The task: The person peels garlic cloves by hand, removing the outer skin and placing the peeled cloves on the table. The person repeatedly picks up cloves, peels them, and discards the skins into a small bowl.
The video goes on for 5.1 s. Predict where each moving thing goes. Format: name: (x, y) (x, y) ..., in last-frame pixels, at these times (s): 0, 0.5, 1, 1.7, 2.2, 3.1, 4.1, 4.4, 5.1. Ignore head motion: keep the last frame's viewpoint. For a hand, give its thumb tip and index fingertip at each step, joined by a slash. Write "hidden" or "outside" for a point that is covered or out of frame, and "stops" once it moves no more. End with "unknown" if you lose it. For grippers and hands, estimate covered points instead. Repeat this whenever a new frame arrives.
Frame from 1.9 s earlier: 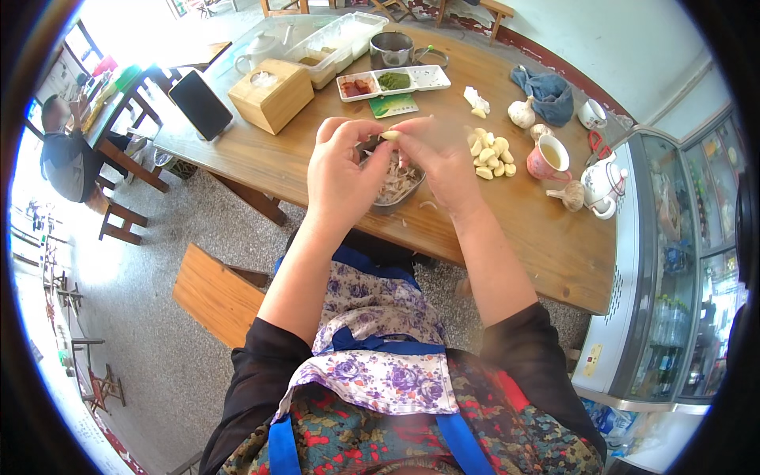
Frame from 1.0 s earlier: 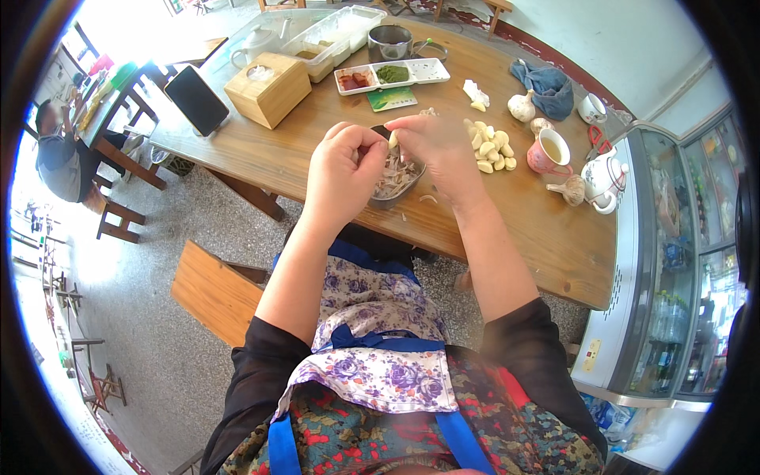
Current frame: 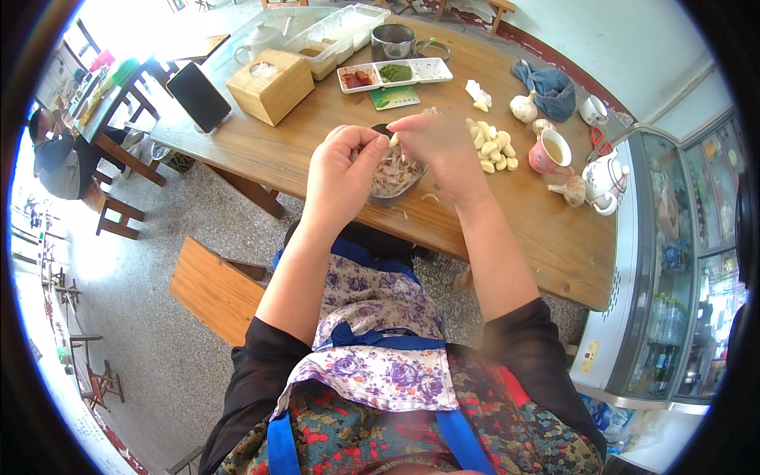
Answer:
small pale garlic clove: (394, 140) (392, 144) (391, 134) (393, 139) (396, 134) (416, 118) (396, 136) (403, 132) (393, 134)
right hand: (401, 136)/(392, 128) (400, 141)/(393, 132) (400, 139)/(391, 126) (401, 136)/(391, 129) (406, 130)/(394, 123) (427, 112)/(417, 108) (402, 139)/(395, 128) (404, 131)/(398, 120) (401, 137)/(389, 121)

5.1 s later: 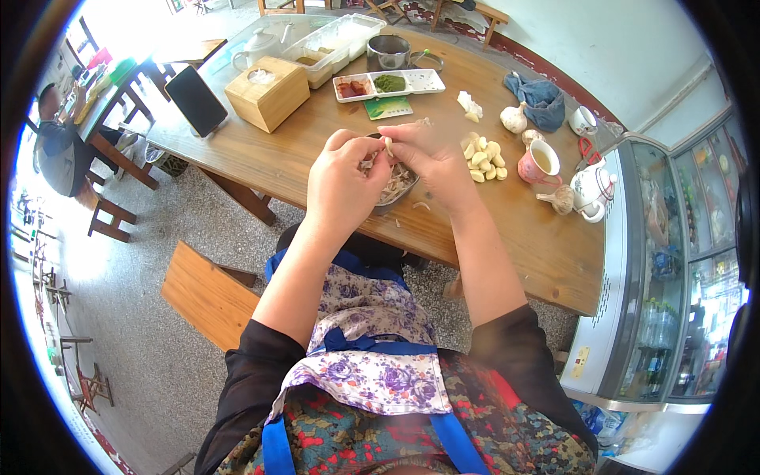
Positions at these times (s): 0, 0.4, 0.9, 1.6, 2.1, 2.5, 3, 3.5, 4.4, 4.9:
pinkish-skinned garlic clove: hidden hidden hidden hidden hidden hidden (354, 166) (387, 140) stops
left hand: (384, 155)/(380, 147) (364, 146)/(364, 143) (377, 158)/(376, 152) (364, 150)/(360, 148) (375, 158)/(371, 157) (385, 162)/(368, 168) (322, 109)/(360, 114) (355, 115)/(374, 124) (377, 147)/(378, 147) (364, 145)/(366, 146)
right hand: (395, 146)/(383, 131) (393, 147)/(382, 135) (391, 149)/(379, 135) (387, 158)/(375, 139) (472, 125)/(470, 118) (468, 129)/(471, 129) (375, 171)/(375, 150) (392, 144)/(398, 138) (386, 152)/(385, 139) (384, 150)/(383, 138)

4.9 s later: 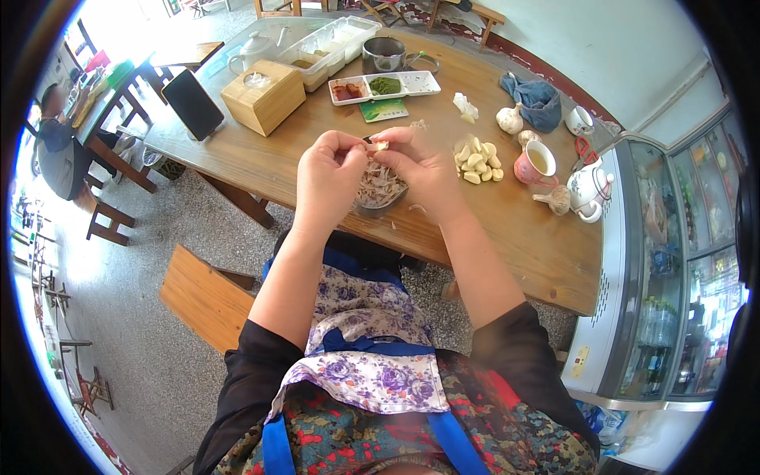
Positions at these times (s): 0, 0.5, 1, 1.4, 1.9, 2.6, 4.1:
pinkish-skinned garlic clove: (380, 146) (393, 136) (381, 147) (376, 149) (380, 145) (384, 141) (379, 154)
right hand: (380, 152)/(379, 141) (396, 140)/(386, 130) (382, 153)/(376, 137) (381, 158)/(373, 143) (383, 153)/(377, 138) (385, 148)/(379, 135) (380, 160)/(372, 144)

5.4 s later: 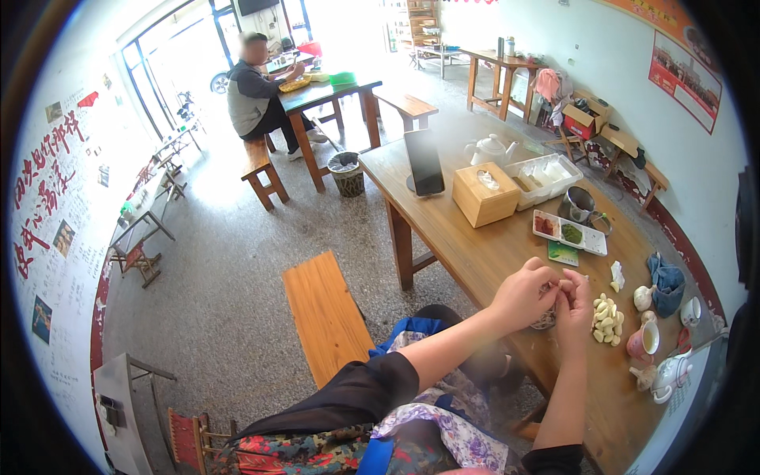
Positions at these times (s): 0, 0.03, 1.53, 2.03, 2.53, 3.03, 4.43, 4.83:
pinkish-skinned garlic clove: hidden hidden (580, 284) (564, 283) (559, 282) stops
right hand: (558, 291)/(562, 278) (557, 291)/(560, 278) (578, 285)/(578, 276) (566, 288)/(569, 277) (559, 289)/(561, 277) (554, 288)/(554, 279) stops

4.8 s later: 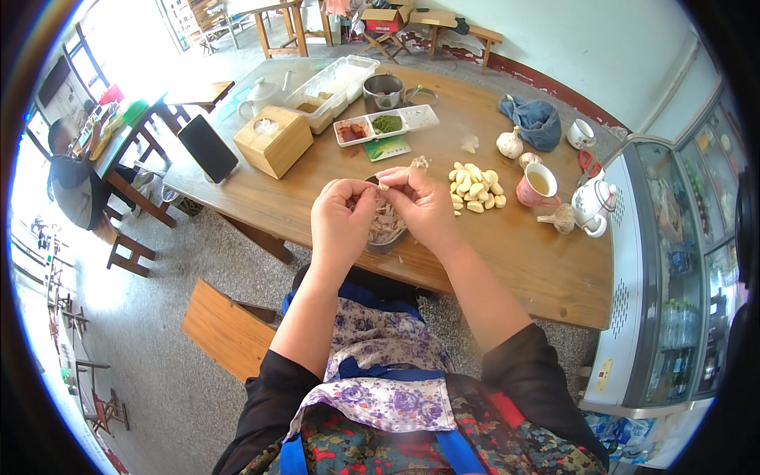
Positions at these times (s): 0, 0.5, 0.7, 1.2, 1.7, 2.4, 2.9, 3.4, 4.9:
pinkish-skinned garlic clove: (384, 186) (379, 191) (379, 189) (392, 176) (383, 190) (394, 171) (384, 189) (397, 188) (386, 187)
left hand: (370, 190)/(371, 191) (372, 194)/(370, 194) (365, 191)/(365, 192) (368, 195)/(360, 198) (378, 194)/(376, 193) (358, 187)/(354, 192) (385, 195)/(382, 192) (388, 199)/(388, 197) (378, 189)/(376, 191)
right hand: (383, 190)/(383, 183) (383, 195)/(382, 186) (381, 194)/(380, 188) (390, 182)/(391, 172) (389, 192)/(385, 183) (405, 169)/(397, 160) (391, 182)/(388, 182) (404, 179)/(402, 178) (392, 184)/(385, 174)

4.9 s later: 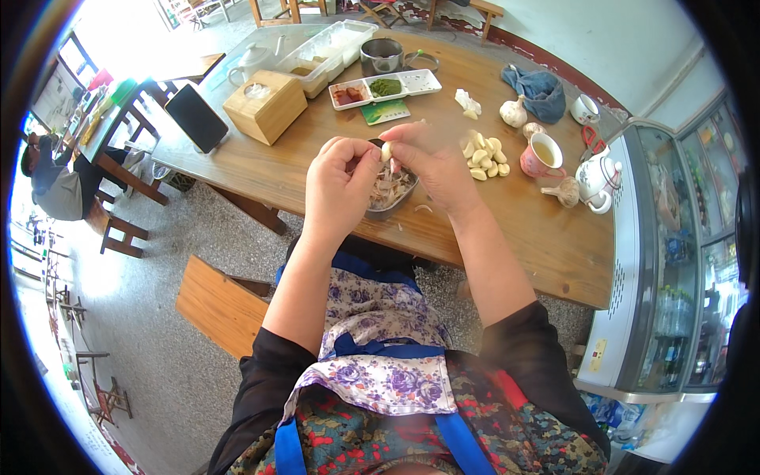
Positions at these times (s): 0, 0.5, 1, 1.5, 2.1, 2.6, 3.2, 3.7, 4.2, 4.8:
left hand: (377, 153)/(376, 154) (376, 157)/(372, 155) (375, 160)/(373, 159) (374, 159)/(374, 157) (361, 151)/(360, 153) (368, 157)/(373, 147) (377, 149)/(374, 140) (366, 148)/(372, 140) (367, 150)/(368, 140) (365, 145)/(367, 145)

